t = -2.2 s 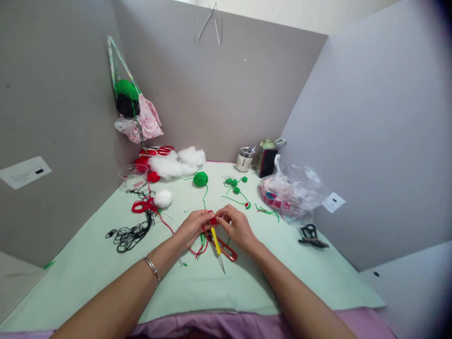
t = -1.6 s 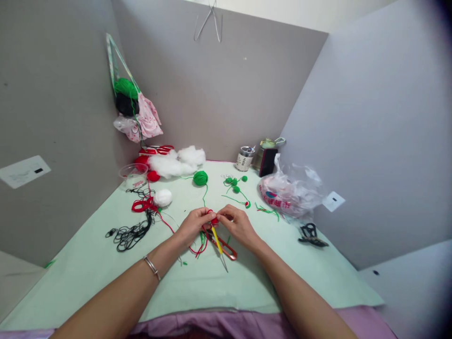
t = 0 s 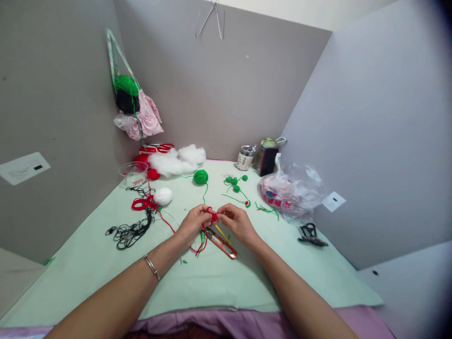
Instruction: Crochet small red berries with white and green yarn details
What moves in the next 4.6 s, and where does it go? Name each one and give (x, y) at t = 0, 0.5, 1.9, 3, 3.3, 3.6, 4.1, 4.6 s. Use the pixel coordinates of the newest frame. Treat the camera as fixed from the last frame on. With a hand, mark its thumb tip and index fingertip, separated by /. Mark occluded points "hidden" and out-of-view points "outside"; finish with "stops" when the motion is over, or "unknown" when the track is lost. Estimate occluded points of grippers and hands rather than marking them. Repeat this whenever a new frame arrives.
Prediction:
small red crochet piece: (214, 218) (213, 218) (207, 210) (209, 212) (210, 214) stops
orange thread snips: (222, 244) (222, 244) (226, 244) (216, 217) (220, 215) (220, 216) (218, 217) (234, 207)
left hand: (219, 214)/(213, 214) (219, 214)/(212, 214) (210, 210)/(205, 204) (213, 208)/(207, 208) (215, 211)/(209, 209) (212, 209)/(214, 208) stops
right hand: (218, 215)/(217, 216) (217, 214)/(215, 218) (216, 249)/(218, 235) (216, 215)/(221, 228) (215, 216)/(219, 225) (213, 219)/(215, 223) (213, 219)/(215, 224) (227, 209)/(227, 205)

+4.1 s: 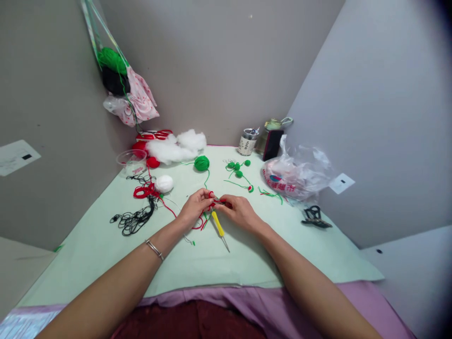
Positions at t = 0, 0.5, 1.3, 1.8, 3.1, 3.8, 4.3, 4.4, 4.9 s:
small red crochet piece: (213, 202) (213, 201) (216, 195) (223, 194) (221, 230) (312, 272) (291, 287) (286, 290) (245, 252)
yellow-handled crochet hook: (218, 225) (218, 225) (235, 193) (248, 189) (249, 231) (323, 250) (317, 274) (308, 267) (267, 239)
orange thread snips: (221, 202) (238, 192) hidden hidden (247, 201) stops
white yarn strand: hidden hidden hidden (175, 204) (175, 204) (175, 204) (192, 210) (174, 177) (211, 210)
loose red yarn strand: (169, 209) (169, 209) (169, 209) (169, 209) (169, 209) (202, 227) (207, 247) (200, 228) (215, 239)
left hand: (214, 195)/(216, 192) (213, 194)/(216, 192) (214, 183)/(217, 193) (229, 194)/(223, 201) (230, 231)/(225, 219) (140, 208)/(135, 213) (193, 206)/(191, 204) (185, 175)/(181, 174) (216, 201)/(210, 203)
right hand: (216, 205)/(218, 210) (230, 195)/(229, 190) (225, 195)/(219, 196) (232, 191)/(224, 194) (225, 227)/(224, 228) (317, 267)/(314, 268) (320, 315)/(302, 316) (306, 302)/(296, 306) (248, 244)/(245, 246)

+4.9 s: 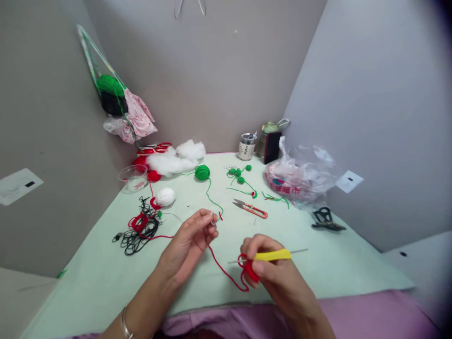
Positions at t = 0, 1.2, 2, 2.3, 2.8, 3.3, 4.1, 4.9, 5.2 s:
small red crochet piece: (251, 270) (230, 259) (251, 278) (247, 276) (238, 266) (246, 258) (238, 247) (246, 253) (248, 252)
yellow-handled crochet hook: (272, 255) (252, 246) (267, 257) (266, 258) (262, 255) (279, 263) (275, 257) (273, 256) (277, 255)
white yarn strand: (212, 224) (227, 222) (233, 246) (232, 244) (232, 236) (210, 218) (228, 232) (231, 226) (236, 227)
loose red yarn strand: (215, 259) (181, 237) stops
left hand: (215, 214)/(210, 216) (229, 218)/(225, 223) (222, 216)/(225, 241) (226, 221)/(239, 229) (237, 235)/(243, 238) (222, 225)/(221, 216) (241, 243)/(238, 223) (242, 246)/(236, 221) (251, 253)/(241, 222)
right hand: (252, 262)/(250, 262) (225, 250)/(221, 239) (246, 266)/(243, 268) (242, 266)/(239, 269) (236, 257)/(236, 254) (245, 250)/(248, 235) (248, 244)/(246, 244) (249, 247)/(248, 244) (252, 246)/(252, 243)

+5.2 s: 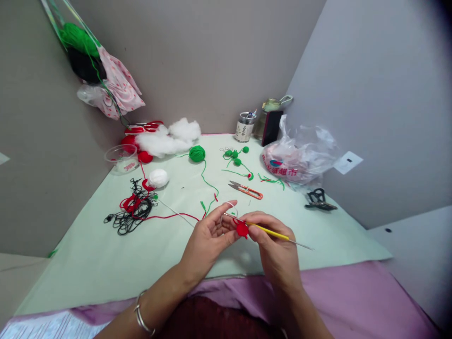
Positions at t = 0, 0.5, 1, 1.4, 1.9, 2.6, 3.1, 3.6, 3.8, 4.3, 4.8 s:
small red crochet piece: (242, 230) (266, 226) (251, 235) (235, 232) (239, 236) (231, 233) (236, 240) (238, 232) (236, 231) (236, 232) (233, 229)
yellow-handled crochet hook: (272, 233) (283, 223) (269, 223) (264, 257) (277, 258) (280, 224) (260, 264) (280, 227) (278, 222) (291, 232) (274, 270)
white yarn strand: (230, 206) (221, 204) (221, 210) (229, 211) (230, 212) (228, 215) (233, 215) (232, 215) (230, 216) (230, 217) (226, 217)
left hand: (245, 231)/(236, 201) (227, 224)/(226, 201) (228, 215)/(231, 220) (238, 221)/(236, 205) (243, 229)/(242, 205) (237, 224)/(239, 206) (240, 224)/(240, 207) (246, 233)/(240, 208) (243, 231)/(239, 210) (241, 228)/(241, 212) (238, 229)/(238, 212)
right hand: (247, 225)/(246, 221) (270, 216)/(267, 216) (255, 224)/(248, 224) (242, 234)/(234, 224) (245, 233)/(241, 226) (263, 221)/(251, 224) (244, 233)/(235, 225) (254, 222)/(246, 221) (259, 219)/(250, 222) (266, 228)/(254, 231) (244, 244)/(233, 235)

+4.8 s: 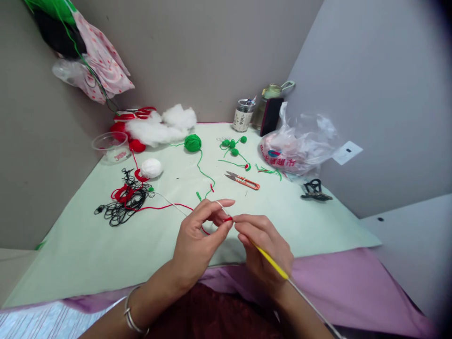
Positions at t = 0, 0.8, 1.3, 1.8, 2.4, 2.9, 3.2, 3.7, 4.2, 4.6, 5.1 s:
small red crochet piece: (229, 219) (237, 232) (236, 211) (236, 212) (238, 222) (234, 225) (232, 225) (231, 227) (240, 228) (230, 223) (234, 224)
yellow-handled crochet hook: (271, 261) (284, 218) (281, 231) (276, 230) (278, 232) (269, 254) (276, 254) (285, 223) (279, 229) (279, 231) (278, 219)
left hand: (234, 219)/(234, 202) (230, 205)/(238, 195) (232, 213)/(227, 197) (237, 216)/(232, 202) (229, 217)/(229, 200) (239, 219)/(229, 196) (238, 218)/(232, 200) (233, 220)/(230, 197) (240, 222)/(238, 205) (237, 217)/(238, 204) (239, 224)/(236, 205)
right hand: (240, 234)/(229, 226) (259, 218)/(246, 226) (250, 220)/(239, 220) (245, 221)/(235, 223) (247, 219)/(238, 220) (241, 227)/(231, 220) (243, 232)/(234, 225) (258, 218)/(249, 221) (248, 220)/(239, 220) (249, 221)/(240, 218) (253, 216)/(244, 217)

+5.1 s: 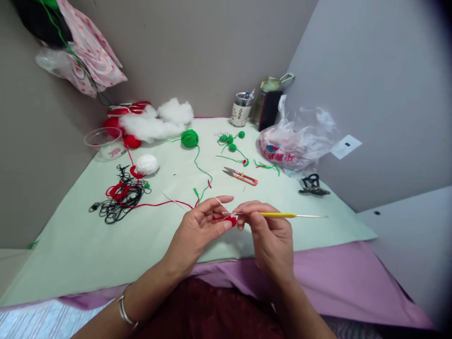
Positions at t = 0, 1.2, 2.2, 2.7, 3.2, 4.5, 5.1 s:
yellow-handled crochet hook: (275, 215) (284, 234) (281, 245) (282, 239) (270, 233) (274, 207) (264, 269)
right hand: (250, 212)/(240, 213) (252, 223)/(240, 223) (248, 226)/(235, 226) (248, 224)/(237, 220) (237, 222)/(228, 217) (258, 207)/(245, 212) (238, 235)/(227, 226)

